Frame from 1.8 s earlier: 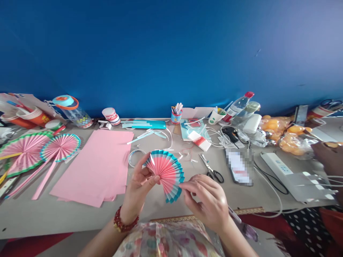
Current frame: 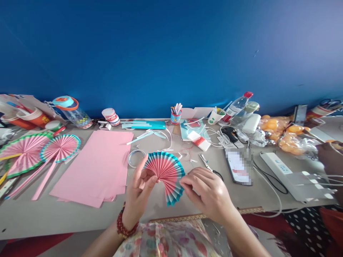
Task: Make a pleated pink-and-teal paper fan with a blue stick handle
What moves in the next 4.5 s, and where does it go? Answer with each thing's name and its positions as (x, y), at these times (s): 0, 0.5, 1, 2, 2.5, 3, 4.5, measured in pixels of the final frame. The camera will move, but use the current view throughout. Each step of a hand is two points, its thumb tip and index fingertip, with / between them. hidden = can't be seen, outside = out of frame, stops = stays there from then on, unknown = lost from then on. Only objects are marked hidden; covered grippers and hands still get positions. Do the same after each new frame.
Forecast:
pink-and-teal pleated paper fan: (167, 173) (168, 176) (168, 178) (170, 186) (170, 185) (171, 184) (166, 169)
left hand: (154, 176)/(145, 155) (163, 186)/(170, 178) (167, 188)/(170, 185) (168, 189)/(167, 192) (171, 190)/(170, 190) (169, 188)/(167, 192) (159, 172)/(158, 180)
right hand: (185, 182)/(182, 186) (181, 184)/(179, 188) (180, 186)/(178, 191) (178, 194)/(176, 190) (179, 188)/(178, 192) (181, 188)/(179, 192) (184, 183)/(187, 166)

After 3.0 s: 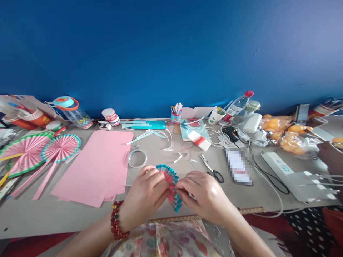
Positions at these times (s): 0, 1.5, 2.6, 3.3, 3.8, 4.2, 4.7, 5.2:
pink-and-teal pleated paper fan: (171, 184) (165, 169) (166, 176) (164, 176) (164, 173) (169, 180) (164, 175) (158, 175)
left hand: (169, 188)/(167, 192) (159, 172)/(158, 180) (168, 184)/(166, 176) (165, 184)/(164, 175) (161, 182)/(162, 176) (166, 184)/(168, 183) (158, 171)/(161, 166) (155, 168)/(156, 167)
right hand: (181, 188)/(178, 192) (183, 183)/(187, 166) (182, 175)/(185, 182) (181, 177)/(181, 181) (180, 183)/(181, 180) (182, 175)/(183, 163) (174, 179)/(173, 174) (168, 187)/(163, 187)

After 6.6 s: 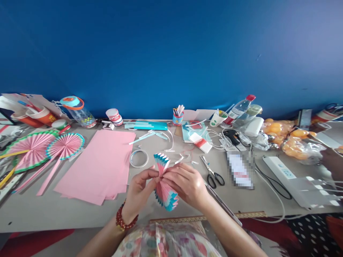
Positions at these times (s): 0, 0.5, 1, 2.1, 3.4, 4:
pink-and-teal pleated paper fan: (163, 182) (163, 181) (161, 174) (160, 178) (167, 185) (169, 188)
left hand: (158, 177)/(160, 178) (160, 177)/(162, 177) (160, 170)/(159, 171) (155, 170)/(155, 171) (158, 175)/(160, 176) (160, 178)/(163, 180)
right hand: (167, 181)/(162, 180) (167, 179)/(163, 178) (165, 170)/(163, 170) (193, 159)/(187, 157) (180, 175)/(176, 178) (181, 174)/(180, 178)

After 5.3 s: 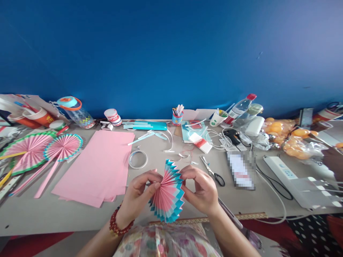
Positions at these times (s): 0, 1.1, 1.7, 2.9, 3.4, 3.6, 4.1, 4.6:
pink-and-teal pleated paper fan: (168, 191) (168, 192) (166, 190) (165, 191) (166, 190) (168, 186) (166, 189) (167, 184)
left hand: (159, 183)/(161, 185) (155, 181)/(160, 182) (159, 179)/(161, 179) (162, 182)/(157, 183) (161, 183)/(158, 181) (163, 184)/(162, 174) (159, 174)/(160, 173) (162, 178)/(163, 169)
right hand: (181, 181)/(181, 182) (183, 188)/(179, 191) (181, 178)/(179, 183) (180, 173)/(177, 176) (181, 176)/(177, 176) (176, 183)/(177, 181) (177, 184)/(177, 186) (172, 174)/(171, 163)

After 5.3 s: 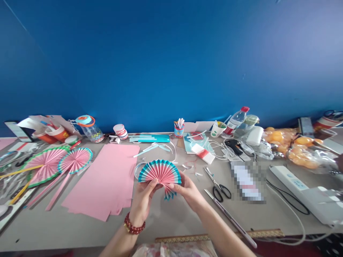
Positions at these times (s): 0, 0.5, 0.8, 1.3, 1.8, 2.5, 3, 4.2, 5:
pink-and-teal pleated paper fan: (161, 176) (167, 167) (168, 168) (166, 170) (167, 170) (170, 170) (160, 176) (158, 173) (157, 173)
left hand: (158, 178)/(159, 179) (154, 176)/(152, 169) (161, 182)/(159, 170) (159, 169)/(159, 165) (157, 172)/(151, 157) (165, 181)/(167, 175) (156, 168)/(156, 165) (154, 167)/(153, 163) (157, 175)/(152, 163)
right hand: (170, 183)/(168, 172) (174, 172)/(174, 167) (175, 169)/(174, 166) (176, 168)/(171, 165) (175, 172)/(175, 168) (176, 171)/(176, 167) (176, 169)/(174, 162) (174, 175)/(169, 174) (168, 188)/(168, 184)

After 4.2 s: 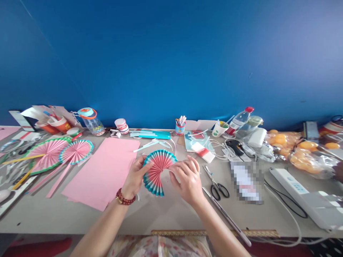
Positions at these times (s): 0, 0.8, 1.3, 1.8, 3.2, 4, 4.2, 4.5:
pink-and-teal pleated paper fan: (157, 168) (156, 168) (155, 167) (155, 170) (158, 175) stops
left hand: (153, 161)/(153, 158) (155, 169)/(152, 158) (156, 170)/(150, 159) (156, 172)/(148, 159) (159, 175)/(154, 160) stops
right hand: (173, 171)/(168, 170) (167, 183)/(167, 179) (169, 182)/(165, 178) (170, 176)/(168, 179) (169, 179)/(164, 173) (170, 177)/(165, 172) stops

